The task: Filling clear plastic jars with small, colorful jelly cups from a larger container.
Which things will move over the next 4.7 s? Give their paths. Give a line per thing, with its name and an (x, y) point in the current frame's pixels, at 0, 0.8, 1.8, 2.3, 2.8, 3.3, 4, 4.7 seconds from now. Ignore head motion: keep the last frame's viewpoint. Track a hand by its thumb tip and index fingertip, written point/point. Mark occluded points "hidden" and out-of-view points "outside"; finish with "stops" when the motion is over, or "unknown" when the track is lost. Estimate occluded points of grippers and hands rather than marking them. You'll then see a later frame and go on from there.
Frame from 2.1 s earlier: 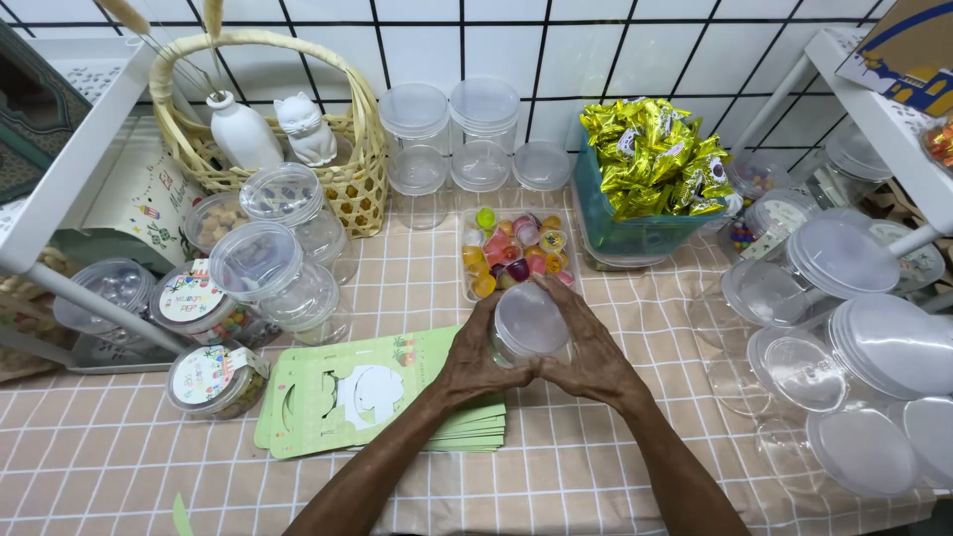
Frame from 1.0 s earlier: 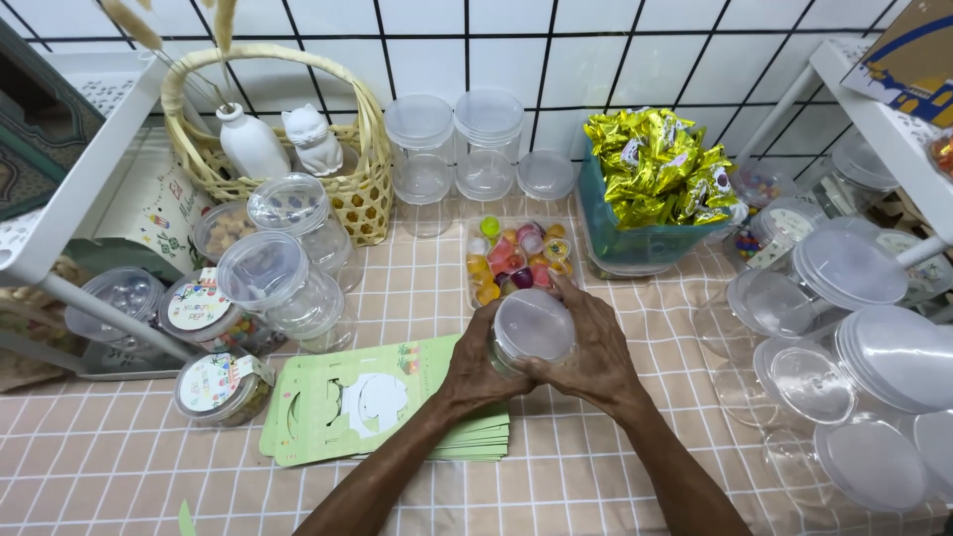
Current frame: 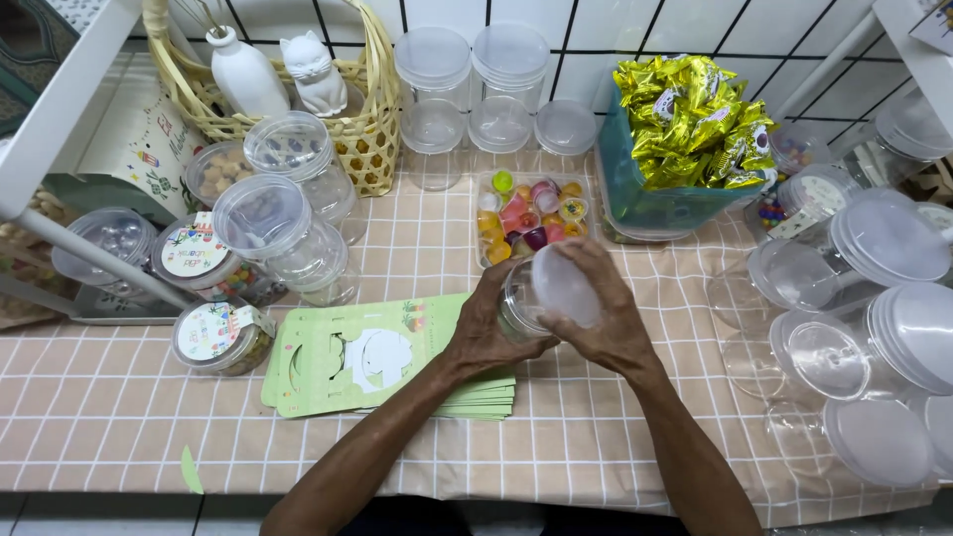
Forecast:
clear plastic jar: (529, 302) (484, 270) (516, 293) (519, 289) (517, 287) (508, 280) (505, 270) (514, 283)
translucent round jar lid: (566, 287) (612, 303) stops
purple jelly cup: (536, 238) (536, 238) (529, 261) (523, 268) (518, 274) (513, 280) (507, 262) hidden
pink jelly cup: (578, 241) (578, 241) (578, 241) (578, 241) (578, 241) (578, 241) (580, 248) (519, 282)
left hand: (556, 335)/(521, 257) (515, 304)/(449, 233) (548, 319)/(500, 260) (544, 315)/(503, 256) (541, 312)/(499, 252) (538, 309)/(480, 249) (528, 298)/(465, 240) (537, 310)/(489, 252)
right hand: (544, 319)/(557, 248) (592, 270)/(591, 246) (524, 286)/(519, 269) (510, 305)/(514, 297) (514, 294)/(514, 296) (528, 279)/(502, 281) (579, 266)/(578, 237) (516, 312)/(520, 287)

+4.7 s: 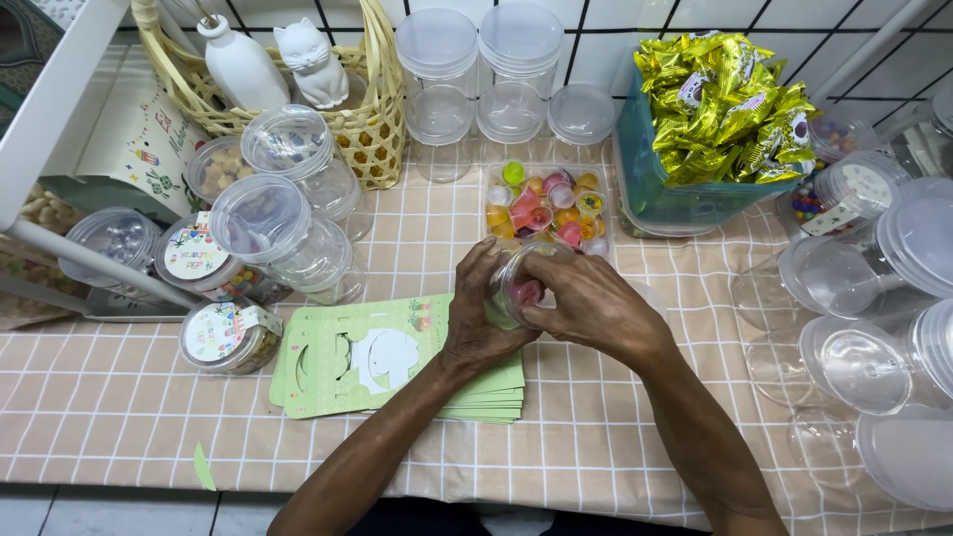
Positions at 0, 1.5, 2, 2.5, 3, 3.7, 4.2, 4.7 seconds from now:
clear plastic jar: (524, 286) (496, 263) (510, 270) (502, 266) (505, 268) (511, 272) (520, 279) (513, 281)
pink jelly cup: (527, 293) (490, 279) (499, 285) (495, 282) (499, 286) (501, 287) (512, 293) (493, 282)
orange jelly cup: hidden hidden hidden (595, 227) (591, 217) (593, 222) (547, 268) (514, 272)
left hand: (549, 313)/(498, 254) (526, 303)/(455, 233) (535, 307)/(467, 235) (534, 304)/(464, 234) (536, 306)/(468, 236) (538, 309)/(471, 241) (545, 311)/(484, 248) (540, 309)/(486, 248)
right hand: (527, 317)/(531, 290) (583, 239)/(554, 226) (590, 247)/(561, 230) (601, 239)/(595, 217) (597, 232)/(583, 203) (587, 231)/(595, 216) (538, 289)/(528, 251) (509, 288)/(507, 261)

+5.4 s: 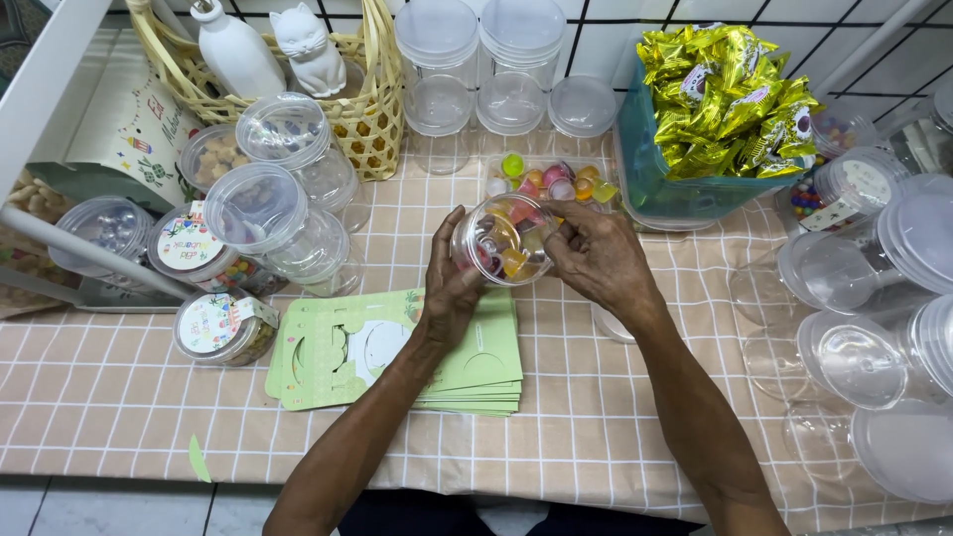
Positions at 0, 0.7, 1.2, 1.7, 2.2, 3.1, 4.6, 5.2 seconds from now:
clear plastic jar: (502, 243) (464, 236) (459, 242) (476, 255) (497, 265) (507, 280) (506, 262) (508, 264)
purple jelly cup: hidden (445, 260) (441, 262) (453, 268) (483, 282) (486, 291) (476, 261) (478, 265)
pink jelly cup: (466, 258) (439, 247) (436, 244) (447, 249) (482, 266) (487, 273) (489, 246) (491, 249)
orange jelly cup: (512, 264) (473, 265) (465, 270) (473, 279) (501, 289) (504, 302) (489, 278) (489, 281)
white jelly cup: hidden hidden (595, 233) (595, 216) (509, 263) (519, 278) stops
left hand: (478, 269)/(460, 207) (413, 236)/(452, 211) (398, 228)/(459, 215) (415, 226)/(469, 213) (441, 233)/(497, 234) (448, 231)/(512, 241) (527, 282)/(469, 227) (528, 286)/(476, 233)
right hand: (557, 232)/(541, 205) (591, 204)/(583, 191) (596, 251)/(589, 220) (598, 233)/(596, 221) (520, 281)/(517, 263) (534, 244)/(526, 231) (566, 266)/(575, 239) (601, 229)/(594, 231)

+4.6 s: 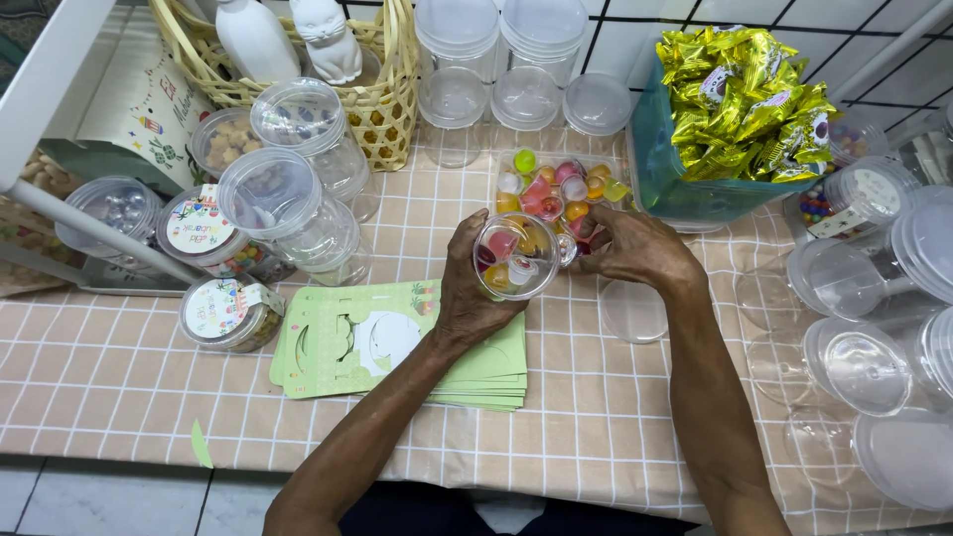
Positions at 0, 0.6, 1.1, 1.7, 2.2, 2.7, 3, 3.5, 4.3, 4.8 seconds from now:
clear plastic jar: (515, 259) (517, 262) (531, 272) (539, 289) (531, 274) (500, 252) (508, 258) (516, 263) (528, 274) (527, 269)
pink jelly cup: (499, 243) (501, 246) (515, 259) (523, 271) (516, 268) (496, 249) (499, 252) (500, 254) (506, 254) (509, 254)
orange jelly cup: (497, 275) (498, 278) (507, 288) (508, 290) (509, 292) (491, 276) (494, 280) (498, 282) hidden hidden
white jelly cup: (523, 270) (523, 274) (533, 290) (532, 295) (532, 299) (512, 276) (515, 282) (518, 286) hidden hidden
purple jelly cup: (585, 243) (592, 238) (563, 280) (545, 280) (543, 277) (521, 256) (524, 260) (528, 263) (533, 265) (536, 266)
white jelly cup: hidden hidden hidden hidden hidden hidden hidden (591, 226) (545, 258) (515, 279)
left hand: (535, 280)/(480, 223) (536, 284)/(487, 230) (545, 300)/(506, 235) (551, 326)/(529, 245) (550, 317)/(505, 234) (533, 293)/(465, 213) (537, 298)/(473, 218) (542, 297)/(485, 228) (544, 302)/(507, 240) (548, 296)/(498, 235)
right hand: (574, 265)/(583, 239) (610, 230)/(603, 231) (569, 267)/(559, 262) (549, 271)/(540, 272) (573, 231)/(559, 216) (608, 235)/(600, 229) (584, 251)/(587, 235) (614, 217)/(609, 211) (525, 294)/(520, 279) (592, 224)/(585, 208)

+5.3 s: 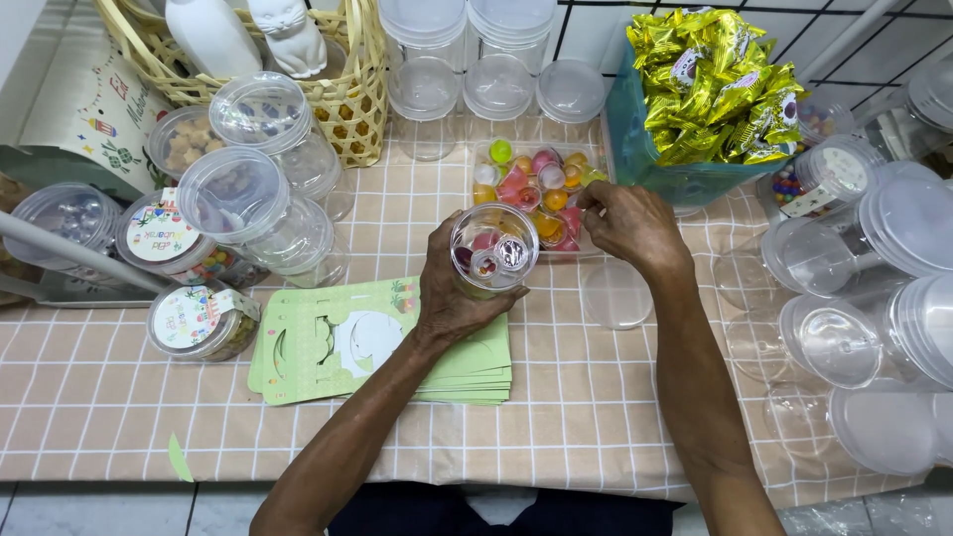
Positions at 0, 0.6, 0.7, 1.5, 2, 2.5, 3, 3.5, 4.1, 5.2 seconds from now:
clear plastic jar: (493, 252) (497, 256) (500, 256) (506, 263) (500, 255) (501, 257) (502, 257) (478, 242) (477, 238) (481, 247)
white jelly cup: (484, 265) (487, 268) (490, 266) (493, 274) (489, 267) (486, 267) (488, 265) (467, 248) (469, 239) (474, 245)
orange jelly cup: hidden hidden hidden hidden (563, 184) (498, 281) (500, 283) (476, 264) (472, 263) (469, 268)
left hand: (521, 291)/(459, 215) (524, 293)/(464, 219) (526, 292)/(467, 220) (533, 292)/(479, 228) (526, 291)/(469, 222) (528, 287)/(474, 223) (534, 289)/(472, 223) (513, 282)/(447, 208) (514, 278)/(442, 199) (514, 284)/(449, 206)
right hand: (595, 214)/(586, 210) (580, 197)/(566, 174) (577, 195)/(563, 174) (572, 193)/(568, 174) (571, 193)/(564, 169) (519, 271)/(504, 267) (544, 241)/(529, 222) (568, 228)/(560, 214) (555, 235)/(555, 216) (551, 237)/(548, 216)

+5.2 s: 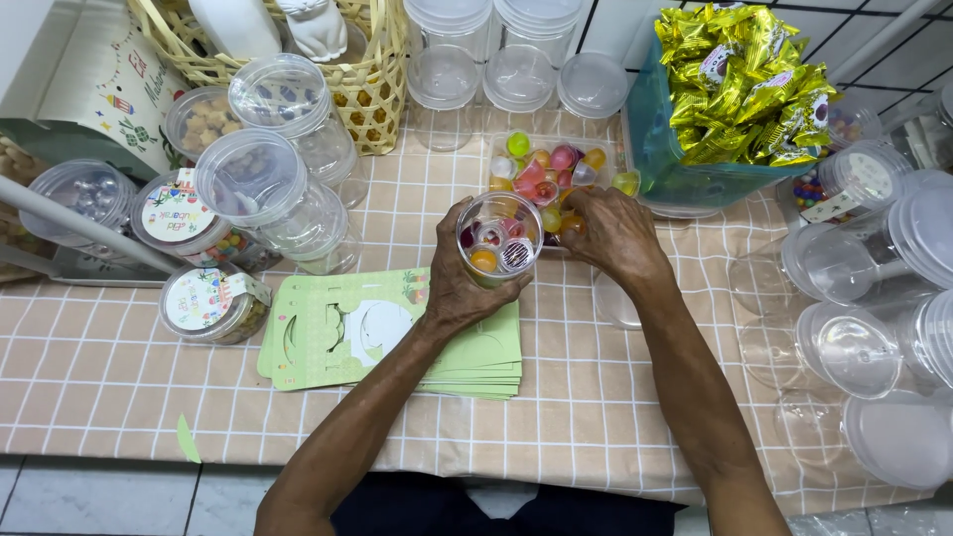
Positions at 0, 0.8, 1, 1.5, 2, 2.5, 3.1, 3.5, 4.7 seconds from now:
translucent round jar lid: (624, 295) (624, 295) (624, 295) (624, 295) (624, 295) (602, 291) (489, 224) stops
orange jelly cup: (570, 225) (503, 241) (509, 248) (507, 245) (515, 249) (509, 251) hidden hidden hidden
left hand: (529, 278)/(467, 197) (542, 271)/(488, 202) (538, 272)/(489, 204) (519, 264)/(453, 186) stops
right hand: (567, 233)/(563, 211) (513, 248)/(493, 231) (527, 253)/(511, 248) (604, 207)/(593, 192) (615, 269)/(636, 265) (596, 327)/(597, 256) (513, 268)/(482, 199) (508, 273)/(479, 205) (504, 270)/(501, 186)

